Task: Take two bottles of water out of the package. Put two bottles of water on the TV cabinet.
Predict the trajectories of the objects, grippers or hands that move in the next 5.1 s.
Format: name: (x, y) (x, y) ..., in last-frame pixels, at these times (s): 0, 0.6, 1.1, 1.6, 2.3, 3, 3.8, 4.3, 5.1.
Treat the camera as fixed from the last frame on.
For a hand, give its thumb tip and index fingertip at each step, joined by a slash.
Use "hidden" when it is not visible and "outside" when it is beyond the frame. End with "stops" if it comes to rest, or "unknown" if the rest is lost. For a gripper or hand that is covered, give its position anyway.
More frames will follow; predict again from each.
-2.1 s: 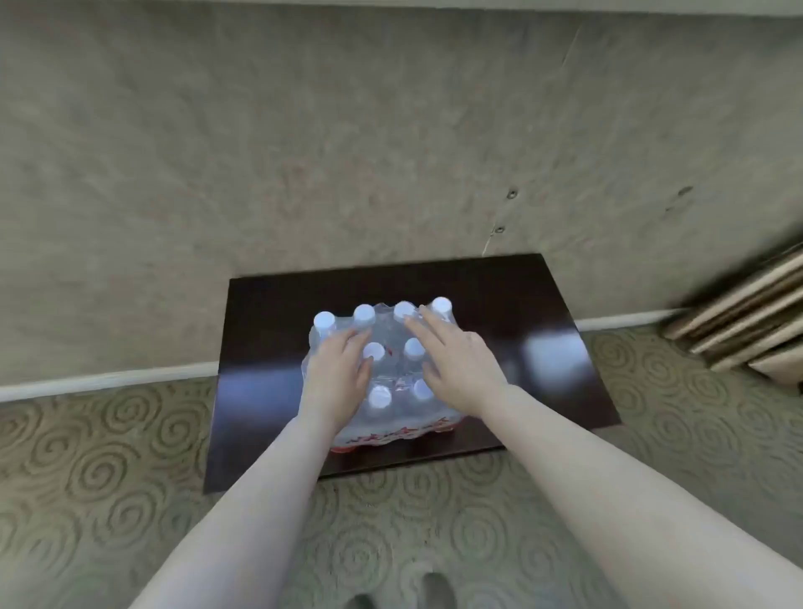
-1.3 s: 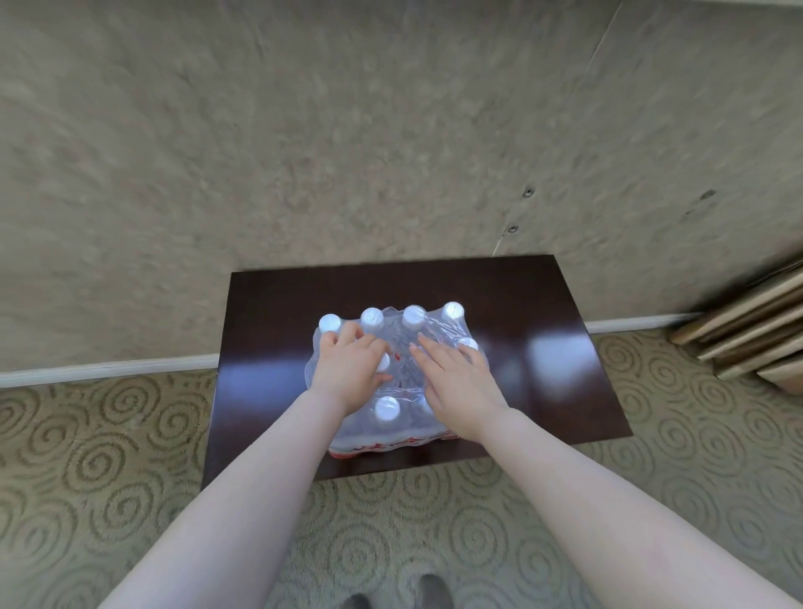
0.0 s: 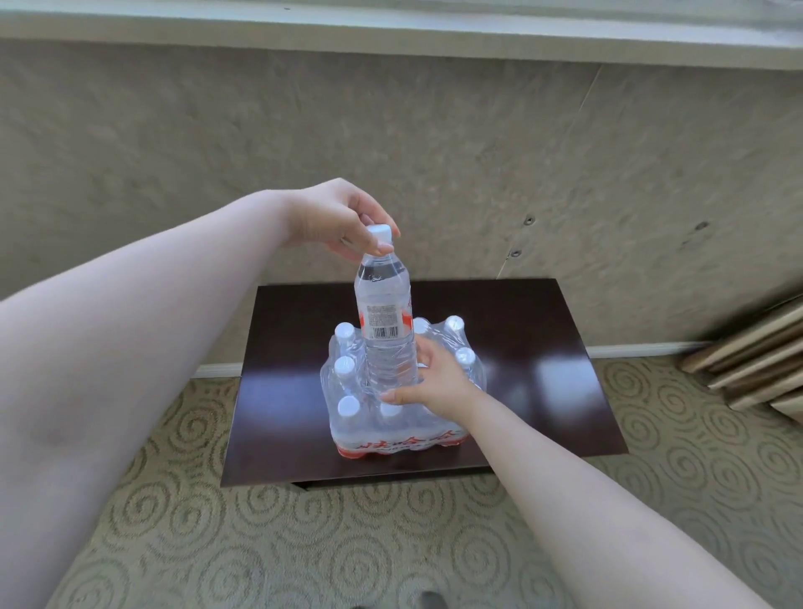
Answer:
clear water bottle with white cap and red label: (386, 320) (394, 308) (385, 317) (378, 319) (379, 324) (396, 317) (391, 314) (339, 318) outside
clear water bottle with white cap and red label: (426, 375) (426, 375) (426, 375) (423, 372) (440, 305) (456, 273) (455, 269) (430, 319) outside
left hand: (388, 251)/(397, 239) (418, 368)/(412, 329) (400, 374)/(397, 330) (396, 370)/(392, 326) (397, 373)/(394, 328) (412, 373)/(419, 337) (405, 375)/(413, 330) (370, 386)/(361, 324) outside
right hand: (380, 395)/(388, 341) (390, 391)/(390, 344) (443, 352)/(433, 334) (435, 367)/(429, 351) (451, 253)/(460, 259) (480, 202)/(470, 220) (436, 277)/(460, 235) (415, 326)/(412, 283) outside

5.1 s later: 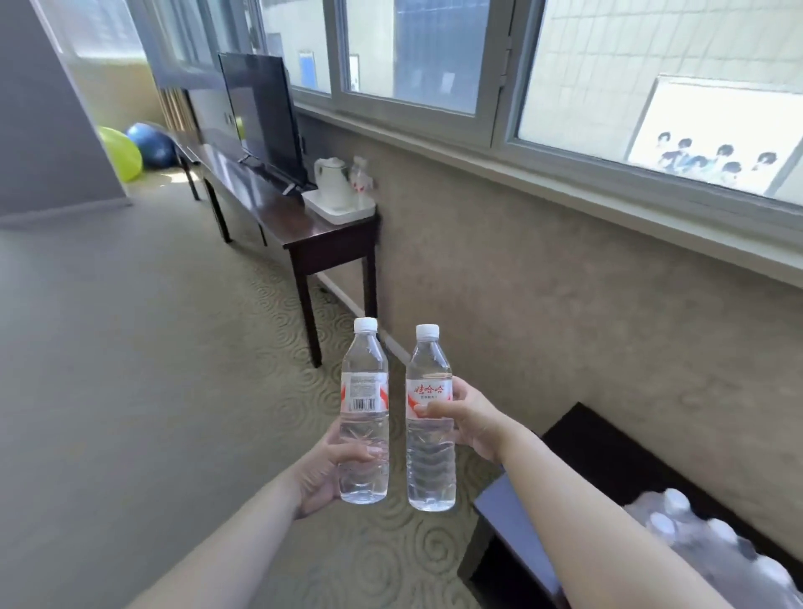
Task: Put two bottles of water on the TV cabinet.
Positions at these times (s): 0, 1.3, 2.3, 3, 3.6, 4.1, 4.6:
clear water bottle with white cap and red label: (364, 412) (189, 204) (237, 153) (274, 152) (274, 166) stops
clear water bottle with white cap and red label: (429, 419) (230, 208) (257, 160) (279, 156) (278, 164) stops
left hand: (376, 468)/(380, 424) (202, 228)/(211, 227) (237, 172)/(250, 171) (270, 173)/(287, 170) (272, 185)/(289, 184) stops
right hand: (418, 415)/(417, 386) (226, 211)/(230, 206) (257, 165)/(266, 164) (280, 165)/(297, 164) (279, 183)/(289, 171) (279, 185)/(297, 179) (277, 182)/(297, 181)

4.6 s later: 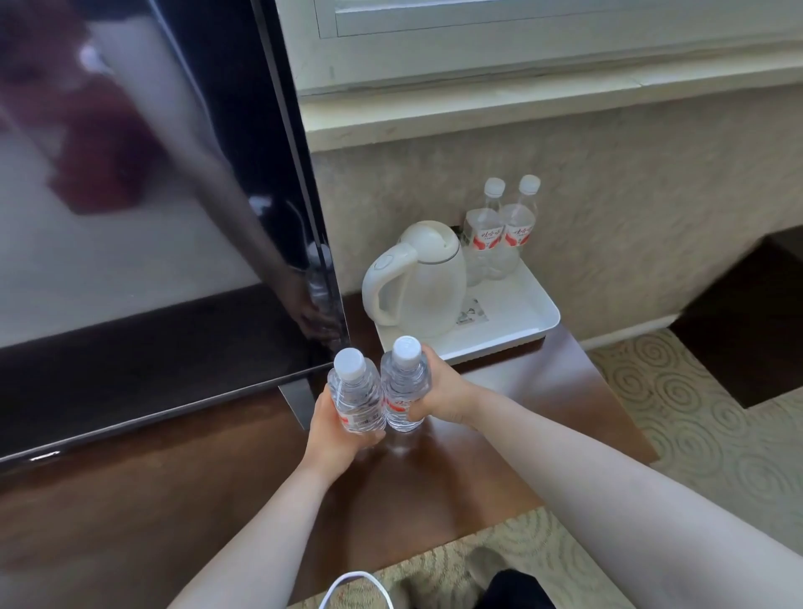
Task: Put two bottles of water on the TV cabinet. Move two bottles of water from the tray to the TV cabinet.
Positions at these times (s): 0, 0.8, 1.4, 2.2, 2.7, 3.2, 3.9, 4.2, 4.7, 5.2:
empty-looking clear bottle with red label: (484, 231) (484, 231) (484, 231) (489, 227) (495, 247) (523, 251) (500, 419) (432, 517) (207, 562) (170, 471)
empty-looking clear bottle with red label: (514, 229) (514, 229) (514, 229) (517, 227) (528, 239) (570, 239) (561, 414) (496, 499) (282, 516) (230, 445)
left hand: (386, 432)/(366, 401) (432, 497)/(437, 498) (515, 289)/(509, 264) (505, 230)/(475, 204) (508, 251)/(490, 224) (541, 258)/(521, 217) (514, 432)/(499, 373) (456, 546)/(437, 470) (215, 585)/(198, 521) (173, 484)/(153, 432)
right hand: (412, 418)/(398, 357) (444, 420)/(429, 374) (559, 288)/(543, 261) (519, 235)/(518, 203) (530, 251)/(524, 215) (572, 251)/(564, 198) (563, 431)/(553, 367) (500, 529)/(478, 441) (272, 547)/(256, 461) (218, 466)/(211, 404)

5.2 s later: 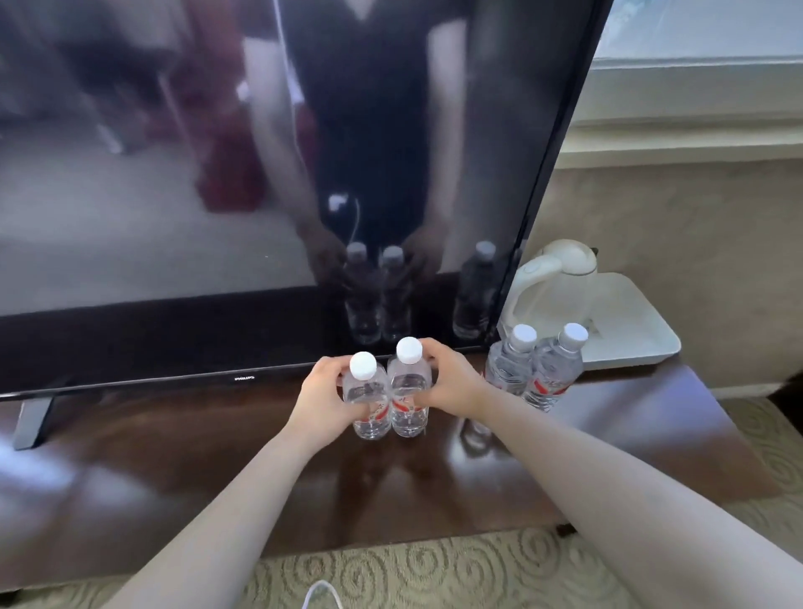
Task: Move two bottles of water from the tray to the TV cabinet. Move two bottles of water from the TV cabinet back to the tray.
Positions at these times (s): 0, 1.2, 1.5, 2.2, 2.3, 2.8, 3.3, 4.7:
clear water bottle with white cap and red label: (508, 372) (508, 372) (508, 372) (515, 370) (516, 370) (570, 362) (635, 274) (625, 278)
clear water bottle with white cap and red label: (553, 370) (553, 370) (553, 370) (554, 368) (554, 369) (627, 359) (695, 266) (656, 271)
left hand: (374, 406)/(365, 363) (417, 509)/(394, 477) (525, 446)/(498, 401) (541, 380)/(528, 346) (540, 382)/(531, 347) (594, 372)/(584, 326) (662, 286)/(645, 264) (648, 256)/(640, 246)
right hand: (407, 401)/(402, 352) (468, 423)/(459, 356) (566, 437)/(551, 418) (554, 382)/(543, 347) (555, 383)/(541, 344) (627, 364)/(604, 326) (696, 279)/(689, 244) (662, 283)/(648, 254)

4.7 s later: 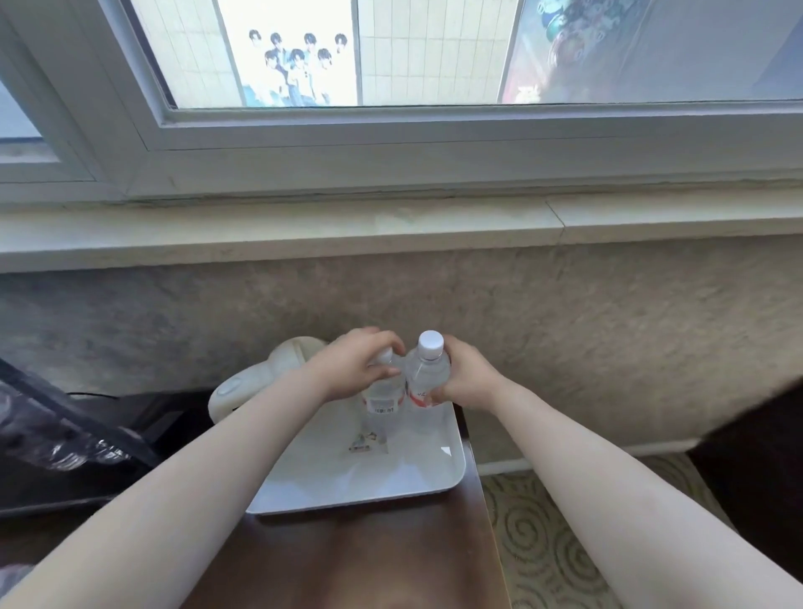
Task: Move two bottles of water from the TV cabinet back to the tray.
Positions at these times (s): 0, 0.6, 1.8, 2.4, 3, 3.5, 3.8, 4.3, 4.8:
clear water bottle with white cap and red label: (383, 389) (385, 357) (388, 355) (382, 356) (385, 355) (382, 357) (377, 358) (379, 359) (388, 353)
clear water bottle with white cap and red label: (427, 379) (425, 353) (427, 347) (419, 352) (422, 352) stops
left hand: (398, 367)/(399, 349) (393, 332)/(391, 319) (391, 319)/(399, 295) (382, 320)/(398, 305) (395, 307)/(390, 303) (400, 309)/(379, 302) (392, 304)/(372, 293) (398, 320)/(380, 301) (399, 307)/(380, 292)
right hand: (427, 399)/(421, 355) (427, 362)/(425, 340) (423, 367)/(433, 315) (436, 362)/(423, 303) (446, 362)/(421, 310) (446, 369)/(414, 313) (445, 370)/(414, 315) (440, 369)/(411, 314) (433, 367)/(429, 299)

